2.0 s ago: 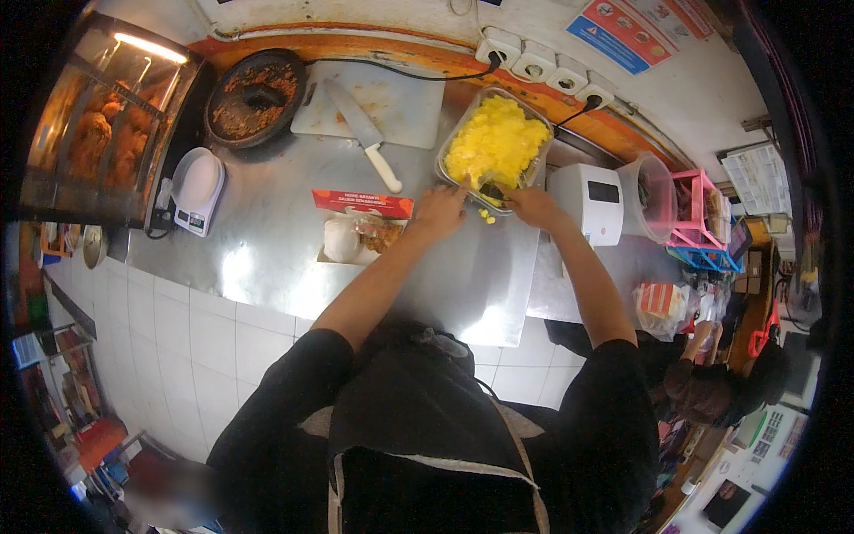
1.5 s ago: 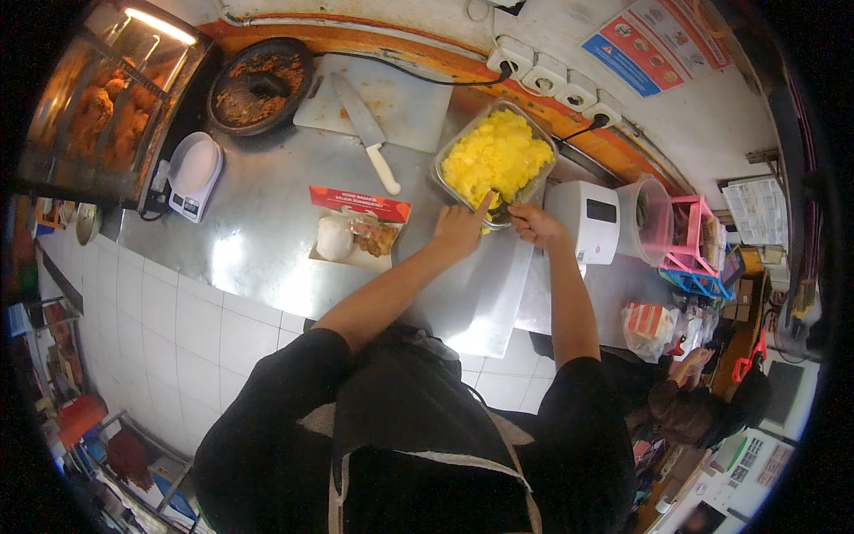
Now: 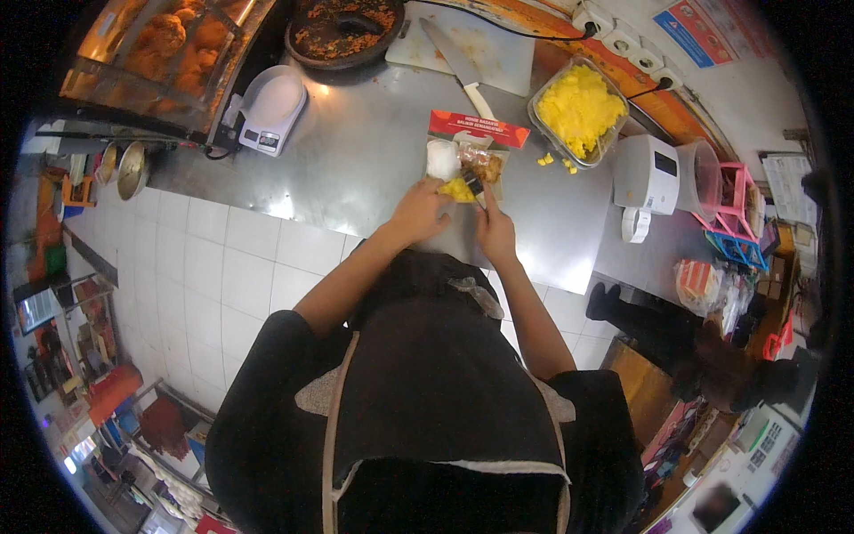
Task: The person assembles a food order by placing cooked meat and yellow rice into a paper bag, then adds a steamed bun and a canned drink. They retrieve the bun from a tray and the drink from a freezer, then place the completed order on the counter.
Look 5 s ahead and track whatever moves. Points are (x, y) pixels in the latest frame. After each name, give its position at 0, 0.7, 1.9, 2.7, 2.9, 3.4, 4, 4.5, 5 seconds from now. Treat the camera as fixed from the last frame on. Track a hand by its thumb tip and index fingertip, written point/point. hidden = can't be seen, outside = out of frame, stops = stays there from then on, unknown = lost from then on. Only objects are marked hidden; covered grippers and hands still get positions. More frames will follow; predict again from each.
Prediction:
black serving spoon: (474, 184) (578, 148) stops
red paper meal box with rice and chicken: (468, 158) (485, 150) (514, 187) (585, 247) (611, 270) (657, 291) (673, 258) stops
short white order receipt: hidden hidden outside (782, 280) (777, 262) (630, 265) (656, 273) stops
scoop of yellow scrambled egg: (456, 191) (479, 180) (506, 214) (572, 268) (596, 289) (640, 304) (656, 271) stops
left hand: (444, 215)/(451, 198) (54, 162)/(59, 156) outside (752, 230)/(758, 207) (746, 219)/(751, 202) (607, 255)/(610, 245) (639, 229)/(638, 205) (652, 213)/(656, 177) (650, 211)/(655, 173)
right hand: (481, 208)/(490, 180) (577, 148)/(599, 133) (542, 228)/(535, 228) (604, 279)/(596, 265) (623, 302)/(617, 289) (657, 319)/(652, 310) (668, 249)/(667, 241) (632, 125)/(632, 112) (617, 111)/(620, 108)

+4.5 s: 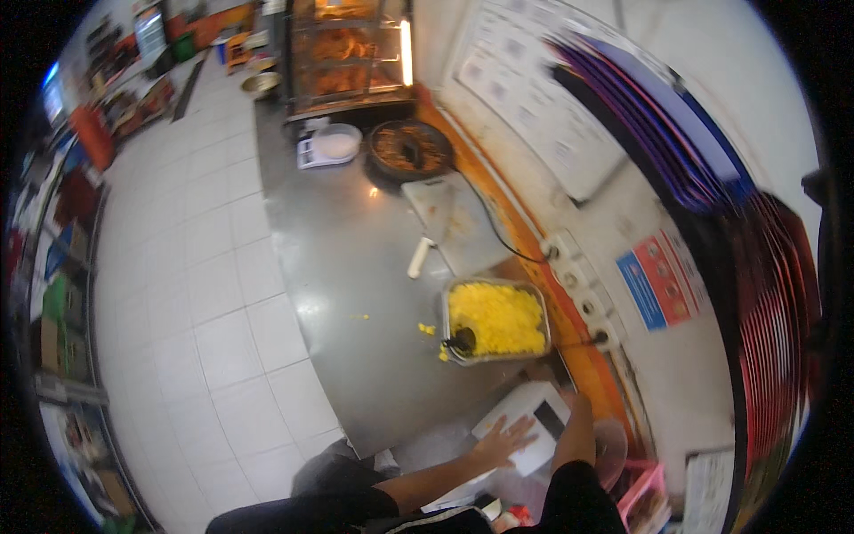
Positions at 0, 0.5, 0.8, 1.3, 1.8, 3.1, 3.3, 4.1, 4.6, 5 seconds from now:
left hand: (511, 468)/(538, 433) (511, 466)/(541, 432) (523, 436)/(554, 405) (401, 462)/(398, 434) (408, 458)/(416, 433) (344, 473)/(338, 453) (306, 478)/(300, 464) (223, 358)/(222, 351) (214, 247)/(216, 248) (203, 163)/(212, 165)
right hand: (557, 391)/(567, 383) (553, 375)/(560, 377) (613, 408)/(604, 414) (549, 448)/(554, 441) (584, 447)/(582, 445) (463, 504)/(464, 503) (430, 474)/(432, 469) (404, 332)/(413, 323) (276, 49)/(272, 39) outside

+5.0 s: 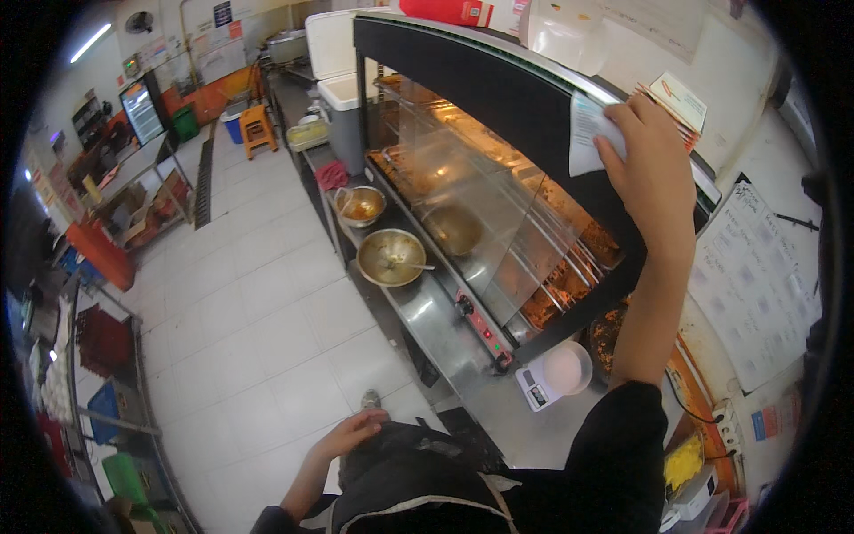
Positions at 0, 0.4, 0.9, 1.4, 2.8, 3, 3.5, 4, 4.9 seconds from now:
clear plastic glove: hidden (431, 437) (444, 414) (435, 368) (470, 364) (478, 365) (483, 358) (474, 357) (460, 382)
left hand: (382, 430)/(387, 419) (419, 437)/(423, 434) (451, 404)/(451, 411) (435, 335)/(441, 339) (464, 361)/(459, 370) (471, 366)/(466, 376) (476, 362)/(472, 373) (462, 352)/(462, 364) (447, 386)/(444, 384)
right hand: (609, 134)/(615, 112) (628, 149)/(641, 131) (635, 271)/(639, 243) (421, 396)/(423, 399) (475, 365)/(484, 355) (482, 359)/(491, 352) (484, 363)/(481, 368) (476, 360)/(473, 367) (474, 373)/(476, 382)

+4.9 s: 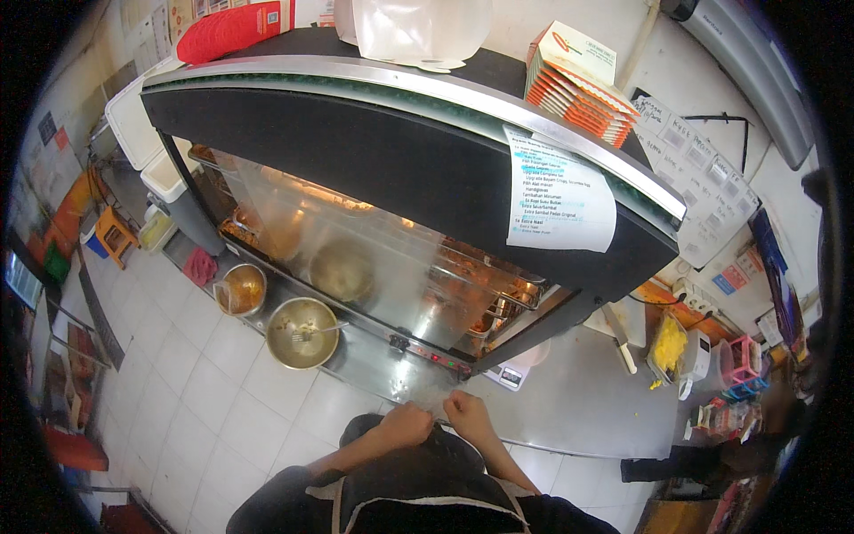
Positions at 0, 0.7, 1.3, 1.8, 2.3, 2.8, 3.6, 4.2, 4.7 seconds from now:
clear plastic glove: (438, 413) (426, 392) (439, 393) (432, 380) (364, 425) (361, 421) (345, 464) (284, 465) (198, 448)
left hand: (428, 422)/(424, 420) (429, 395)/(436, 386) (427, 389)/(441, 385) (411, 373)/(432, 372) (342, 411)/(362, 400) (331, 455)/(337, 438) (351, 469)/(344, 464) (287, 463)/(285, 463) (200, 457)/(199, 456)
right hand: (446, 400)/(451, 405) (426, 410)/(435, 406) (419, 409)/(422, 409) (416, 416)/(422, 413) (370, 417)/(372, 392) (372, 399)/(373, 391) (350, 474)/(356, 470) (284, 470)/(291, 466) (205, 455)/(198, 440)

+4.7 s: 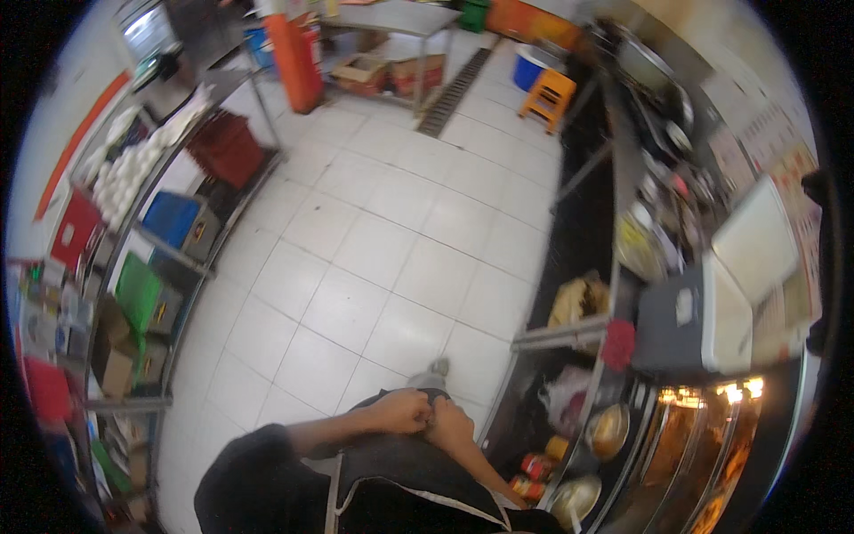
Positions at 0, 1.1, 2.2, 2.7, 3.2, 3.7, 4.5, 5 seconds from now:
left hand: (421, 423)/(421, 418) (308, 219)/(306, 226) (290, 122)/(294, 130) (248, 106)/(260, 113) (214, 111)/(224, 115) (151, 127)/(155, 132) (96, 176)/(100, 177) (69, 208)/(72, 210)
right hand: (425, 425)/(438, 409) (343, 100)/(337, 107) (234, 57)/(232, 63) (194, 73)/(195, 76) (180, 98)/(184, 100) (148, 118)/(152, 119) (101, 166)/(106, 167) (69, 209)/(73, 209)

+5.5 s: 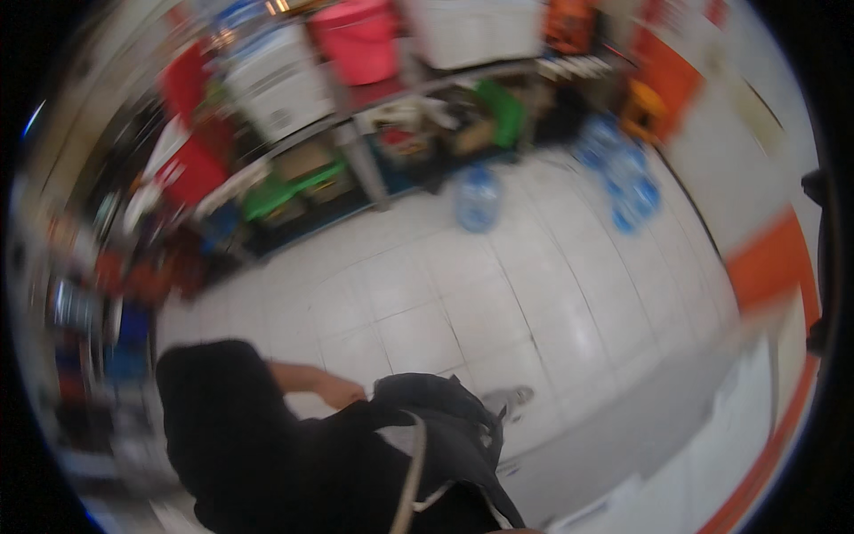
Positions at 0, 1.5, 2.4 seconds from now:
left hand: (357, 419)/(357, 419) (597, 345)/(593, 354) (689, 296)/(681, 294)
right hand: (521, 462)/(521, 461) (651, 440)/(646, 444) (775, 363)/(779, 365)

